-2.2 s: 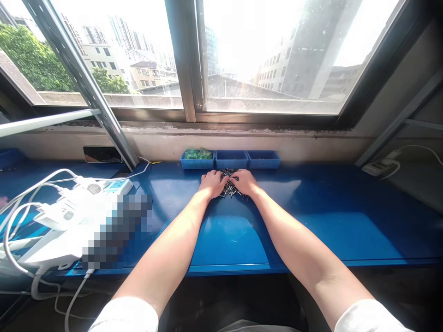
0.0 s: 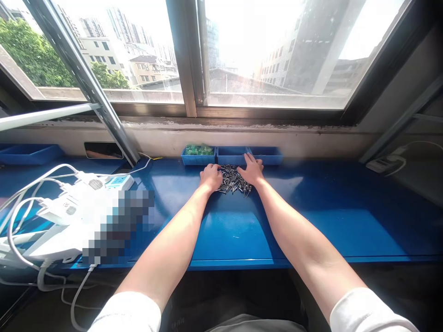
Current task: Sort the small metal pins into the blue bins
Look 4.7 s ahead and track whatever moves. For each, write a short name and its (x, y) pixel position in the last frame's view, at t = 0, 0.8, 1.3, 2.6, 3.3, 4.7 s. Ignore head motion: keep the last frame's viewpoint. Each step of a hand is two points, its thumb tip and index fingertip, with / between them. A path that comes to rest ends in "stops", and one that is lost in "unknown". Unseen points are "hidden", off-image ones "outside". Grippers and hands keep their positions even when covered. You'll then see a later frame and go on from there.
small metal pin: hidden hidden hidden (229, 168) (242, 154) hidden
left hand: (219, 170)/(221, 169) (236, 184)/(232, 172) (235, 183)/(233, 175) (225, 168)/(230, 172) (221, 167)/(221, 165) (232, 178)/(227, 173)
right hand: (238, 167)/(244, 154) (234, 175)/(234, 172) (233, 175)/(230, 174) (232, 167)/(231, 168) (242, 164)/(241, 155) (234, 174)/(234, 176)

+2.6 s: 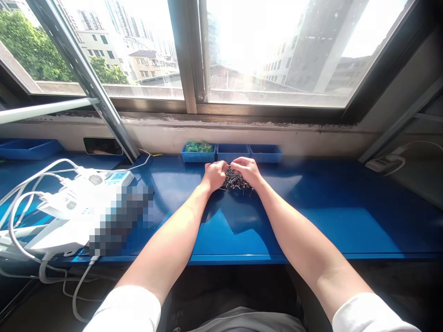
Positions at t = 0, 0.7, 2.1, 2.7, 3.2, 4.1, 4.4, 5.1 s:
small metal pin: (229, 165) (242, 152) hidden hidden hidden hidden hidden hidden
small metal pin: hidden hidden hidden (231, 162) (230, 163) (253, 146) hidden hidden
left hand: (225, 166)/(229, 169) (221, 164)/(220, 162) (232, 175)/(227, 170) (230, 170)/(233, 164) (227, 166)/(229, 170) (224, 165)/(223, 162) (225, 167)/(223, 165) (232, 174)/(228, 168)
right hand: (232, 164)/(231, 165) (242, 162)/(241, 153) (234, 172)/(234, 173) (230, 164)/(231, 160) (233, 165)/(233, 165) (249, 161)/(253, 149) (247, 165)/(254, 151) (234, 172)/(233, 172)

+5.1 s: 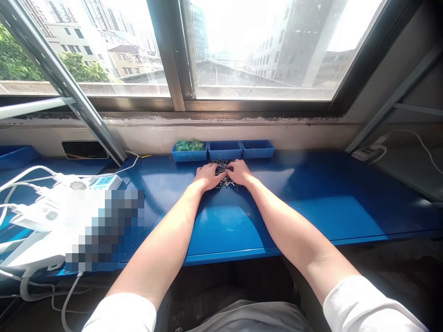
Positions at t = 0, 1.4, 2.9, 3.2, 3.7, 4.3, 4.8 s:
left hand: (225, 172)/(220, 166) (218, 162)/(220, 163) (221, 169)/(219, 165) (222, 170)/(220, 167) unknown
right hand: (226, 170)/(226, 170) (225, 166)/(223, 162) (226, 167)/(229, 164) (225, 169)/(226, 168) (226, 167)/(225, 169) (227, 166)/(225, 162) (223, 160)/(225, 162)

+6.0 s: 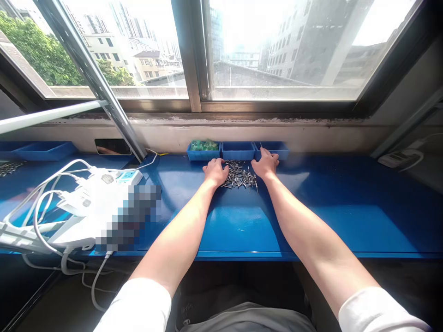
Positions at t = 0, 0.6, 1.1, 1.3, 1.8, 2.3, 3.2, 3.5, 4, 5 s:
small metal pin: hidden hidden hidden hidden hidden (237, 162) (235, 161) (236, 161) (245, 148) hidden
right hand: (254, 160)/(261, 148) (248, 163)/(253, 153) (240, 169)/(240, 167) (240, 168)/(242, 166) (244, 169)/(241, 167) (241, 163)/(237, 162) (239, 157)/(237, 163) (240, 158)/(237, 161) (241, 159)/(244, 150) (248, 161)/(253, 153)

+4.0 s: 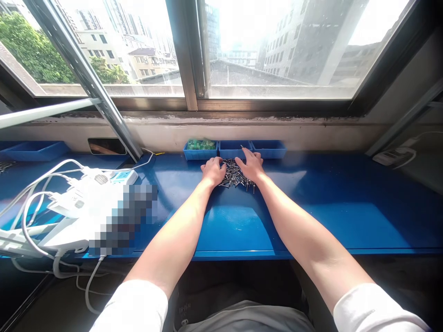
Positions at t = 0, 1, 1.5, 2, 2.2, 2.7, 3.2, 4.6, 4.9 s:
left hand: (224, 163)/(223, 161) (231, 168)/(226, 165) (232, 171)/(229, 167) (231, 164)/(230, 159) (233, 165)/(235, 164) (230, 162)/(233, 163) (229, 162)/(229, 158) (228, 168)/(227, 166) (228, 168)/(227, 165)
right hand: (238, 158)/(241, 148) (245, 160)/(250, 152) (237, 167)/(236, 169) (240, 160)/(239, 163) (240, 158)/(238, 162) (236, 155)/(237, 165) (239, 154)/(235, 157) (237, 168)/(239, 169) (238, 168)/(237, 169)

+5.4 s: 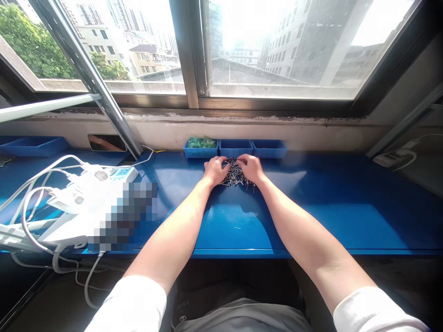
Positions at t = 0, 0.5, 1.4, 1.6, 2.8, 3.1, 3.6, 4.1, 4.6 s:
small metal pin: (235, 160) (233, 160) (240, 151) (245, 147) hidden hidden hidden hidden hidden
small metal pin: hidden hidden hidden hidden hidden hidden (234, 162) (232, 161) (241, 149)
right hand: (238, 162)/(236, 161) (235, 160)/(235, 158) (240, 158)/(240, 151) (242, 160)/(246, 148) (233, 169)/(234, 170) (233, 169)/(233, 170) (235, 162)/(237, 162) (234, 161)/(235, 160) (239, 160)/(241, 149)

